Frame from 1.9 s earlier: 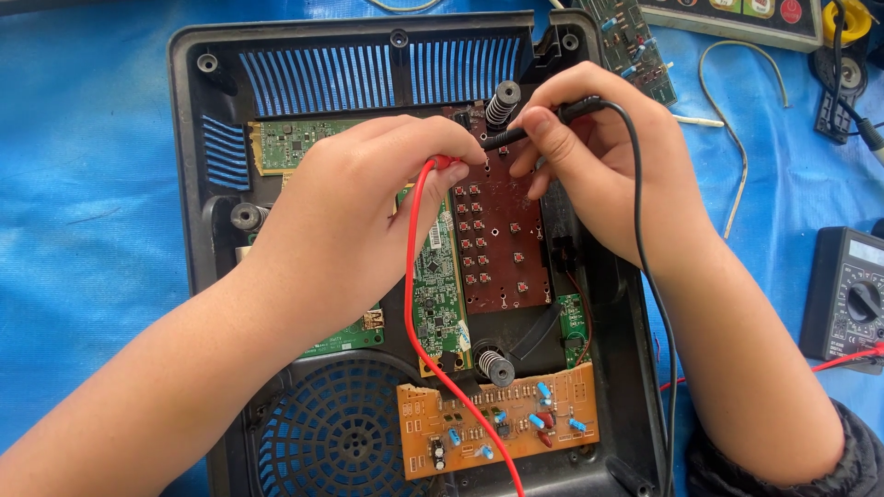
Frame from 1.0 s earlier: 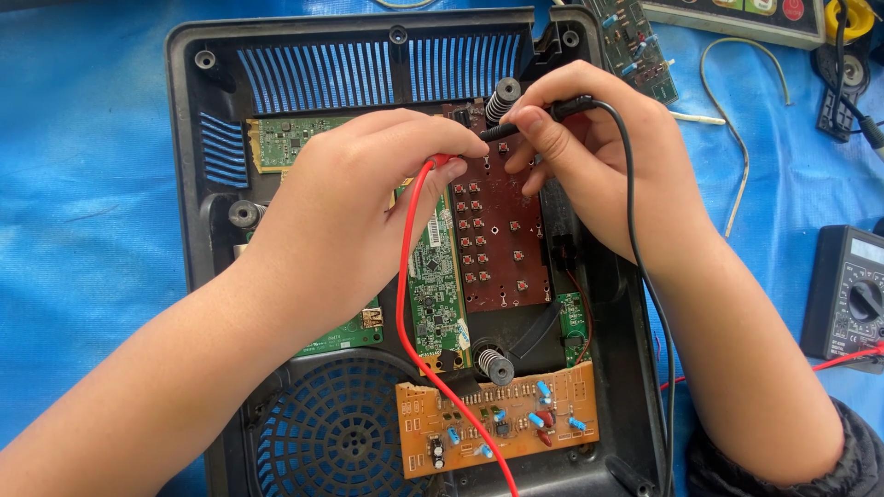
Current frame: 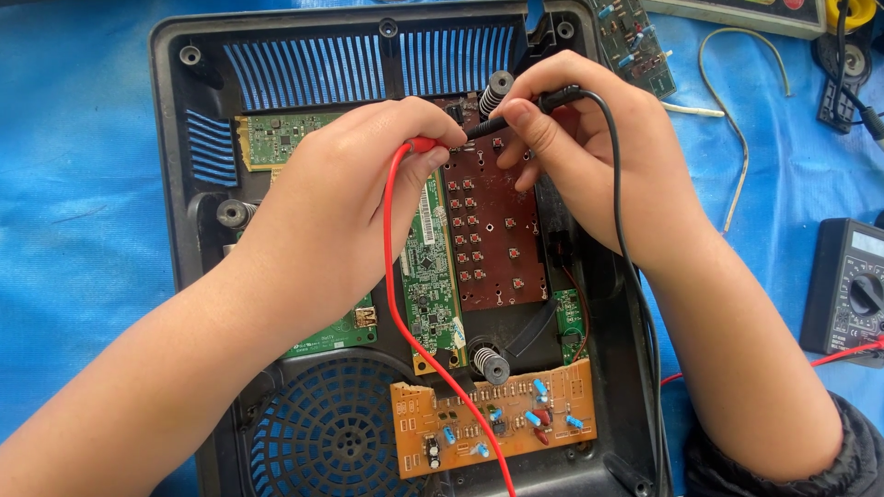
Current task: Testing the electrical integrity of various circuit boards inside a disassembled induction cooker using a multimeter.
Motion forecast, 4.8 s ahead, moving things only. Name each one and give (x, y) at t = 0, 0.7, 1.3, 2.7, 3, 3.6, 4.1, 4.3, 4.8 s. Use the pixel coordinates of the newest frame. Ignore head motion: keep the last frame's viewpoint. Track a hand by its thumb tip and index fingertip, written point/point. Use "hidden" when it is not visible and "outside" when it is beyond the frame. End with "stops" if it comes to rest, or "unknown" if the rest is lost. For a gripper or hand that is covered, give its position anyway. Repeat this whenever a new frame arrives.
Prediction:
red multimeter probe: (424, 145) (428, 147) (436, 155) (434, 155) (434, 155) (434, 155) (434, 156) (425, 147) (508, 134)
black multimeter probe: (515, 116) (518, 121) (521, 122) (530, 133) (528, 134) (529, 135) (529, 132) (552, 100) (573, 96)
left hand: (432, 151)/(457, 151) (445, 154)/(454, 152) (444, 164)/(462, 162) (447, 162)/(463, 164) (447, 165)/(463, 161) (449, 163)/(464, 160) (445, 165)/(460, 161) (444, 155)/(458, 153) (520, 157)/(548, 153)
right hand: (500, 107)/(506, 115) (510, 104)/(515, 114) (506, 111)/(510, 119) (499, 135)/(483, 137) (499, 136)/(482, 139) (497, 140)/(482, 142) (500, 131)/(484, 138) (558, 74)/(546, 79) (552, 82)/(534, 86)

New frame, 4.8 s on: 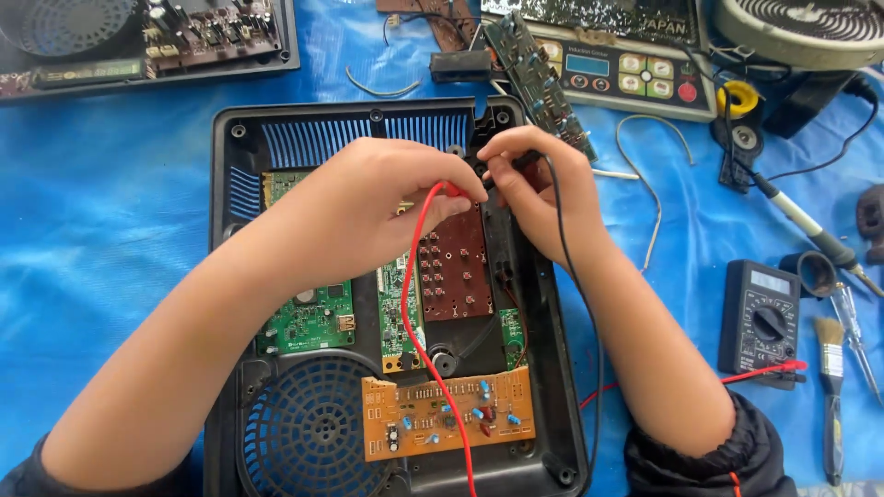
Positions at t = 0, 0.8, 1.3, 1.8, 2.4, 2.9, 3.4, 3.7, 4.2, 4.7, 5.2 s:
black multimeter probe: (508, 167) (505, 187) stops
right hand: (494, 158)/(481, 160) (490, 177)/(478, 178) (492, 176)/(480, 179) (492, 175)/(478, 179) (494, 174)/(479, 179) (494, 175)/(479, 178) (492, 177)/(477, 179) (492, 175)/(478, 177) (491, 176)/(479, 176) (493, 174)/(480, 175) (498, 170)/(486, 169)

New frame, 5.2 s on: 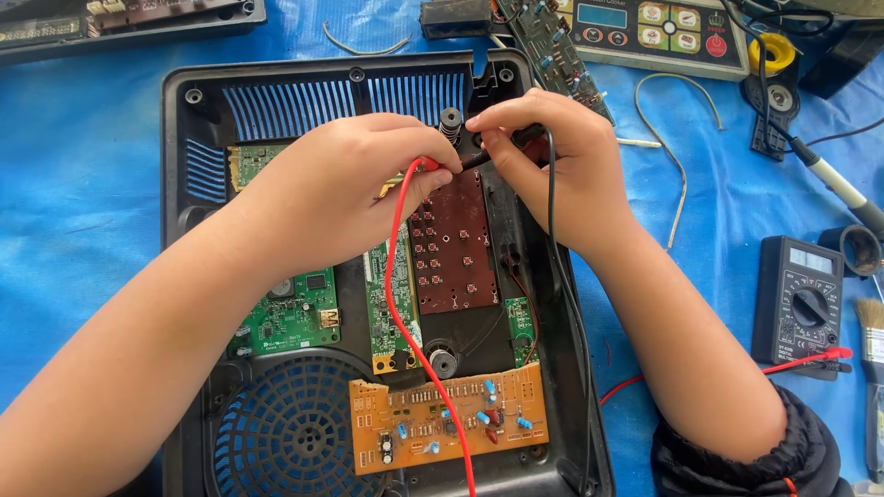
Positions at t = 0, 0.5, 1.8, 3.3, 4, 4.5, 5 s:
red multimeter probe: (428, 164) (427, 163) (423, 144) stops
left hand: (440, 176)/(453, 178) (437, 175)/(450, 174) (432, 153)/(444, 157) (429, 155)/(434, 160) stops
right hand: (488, 131)/(474, 130) (488, 131)/(471, 132) (487, 119)/(480, 111) stops

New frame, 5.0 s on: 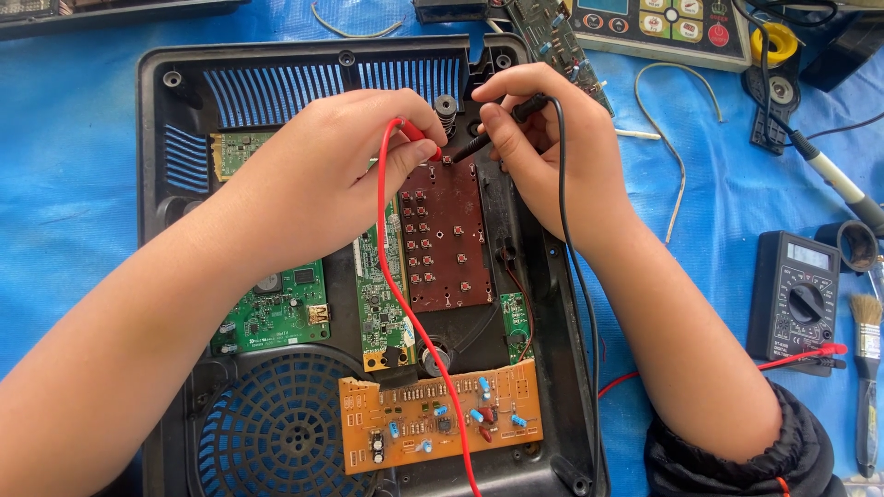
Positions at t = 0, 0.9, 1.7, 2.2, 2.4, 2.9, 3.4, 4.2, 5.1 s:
red multimeter probe: (416, 134) (421, 140) (412, 134) (414, 135) (414, 136) (414, 135) (414, 136) (403, 120) (391, 101)
black multimeter probe: (499, 128) (496, 132) (498, 129) (499, 130) (496, 131) (493, 129) (494, 127) (488, 129) (471, 122)
left hand: (426, 148)/(434, 153) (430, 155)/(440, 159) (425, 146)/(427, 158) (426, 150)/(433, 156) (429, 150)/(435, 157) (421, 149)/(434, 154) (422, 149)/(432, 153) (419, 138)/(421, 140) (393, 109)/(417, 108)
right hand: (486, 110)/(477, 101) (482, 113)/(474, 105) (487, 107)/(477, 105) (489, 109)/(475, 106) (485, 112)/(473, 110) (482, 112)/(472, 108) (487, 112)/(474, 108) (489, 107)/(471, 104) (469, 113)/(457, 105)

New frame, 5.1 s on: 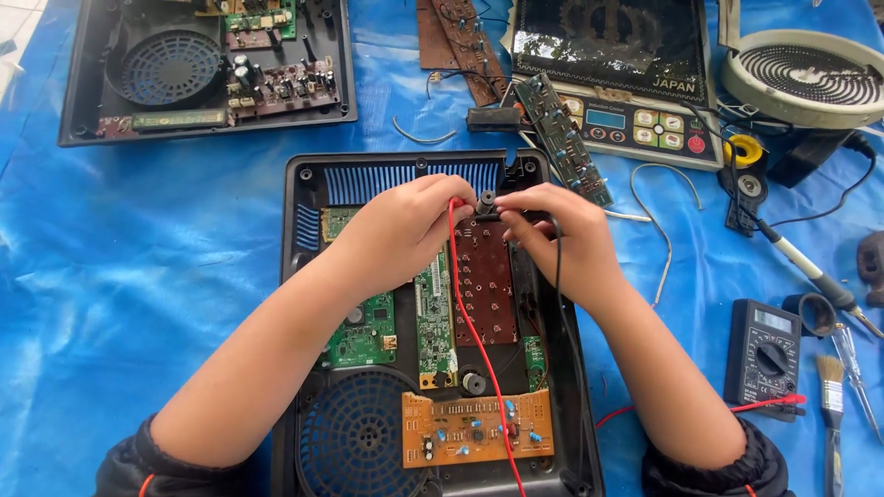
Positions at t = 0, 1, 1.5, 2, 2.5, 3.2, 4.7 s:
red multimeter probe: (457, 203) (446, 203) (442, 201) (440, 201) (441, 200) (441, 198) (438, 194)
left hand: (458, 209)/(473, 208) (451, 208)/(462, 209) (453, 202)/(458, 207) (453, 203)/(458, 209) (452, 198)/(460, 208) (452, 198)/(462, 203) (448, 195)/(452, 200)
right hand: (507, 211)/(499, 206) (497, 227)/(485, 217) (499, 224)/(492, 215) (504, 221)/(495, 212) stops

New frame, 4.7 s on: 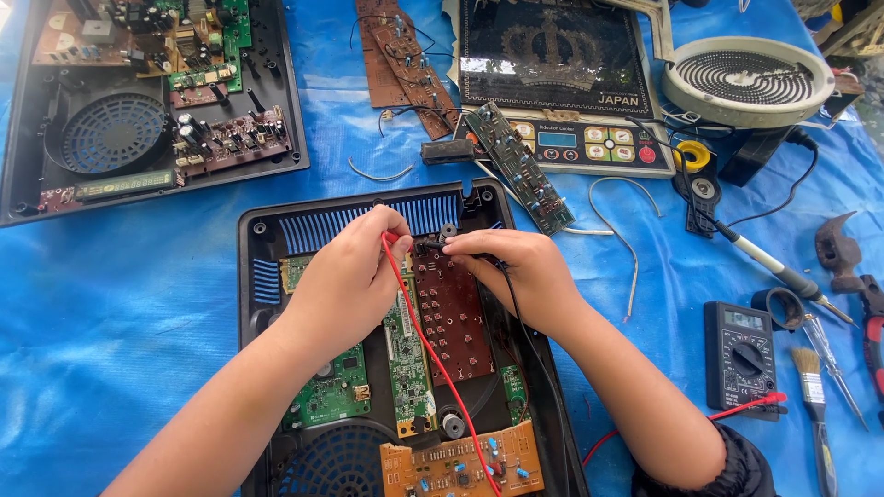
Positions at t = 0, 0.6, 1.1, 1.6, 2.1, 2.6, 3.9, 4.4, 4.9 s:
red multimeter probe: (391, 237) (391, 237) (395, 236) (392, 237) (360, 274) (348, 268) (361, 271) stops
black multimeter probe: (457, 247) (458, 248) (461, 246) (464, 250) (439, 275) (419, 252) (416, 258) stops
left hand: (401, 238)/(406, 243) (402, 239)/(410, 237) (403, 241)/(412, 237) (402, 237)/(410, 245) (372, 290)/(378, 290) (360, 271)/(373, 266) (364, 278)/(380, 263) stops
right hand: (463, 253)/(445, 250) (463, 254)/(446, 249) (462, 250)/(447, 247) (459, 247)/(451, 243) (437, 284)/(438, 275) (421, 248)/(415, 252) (418, 260)/(408, 253) stops

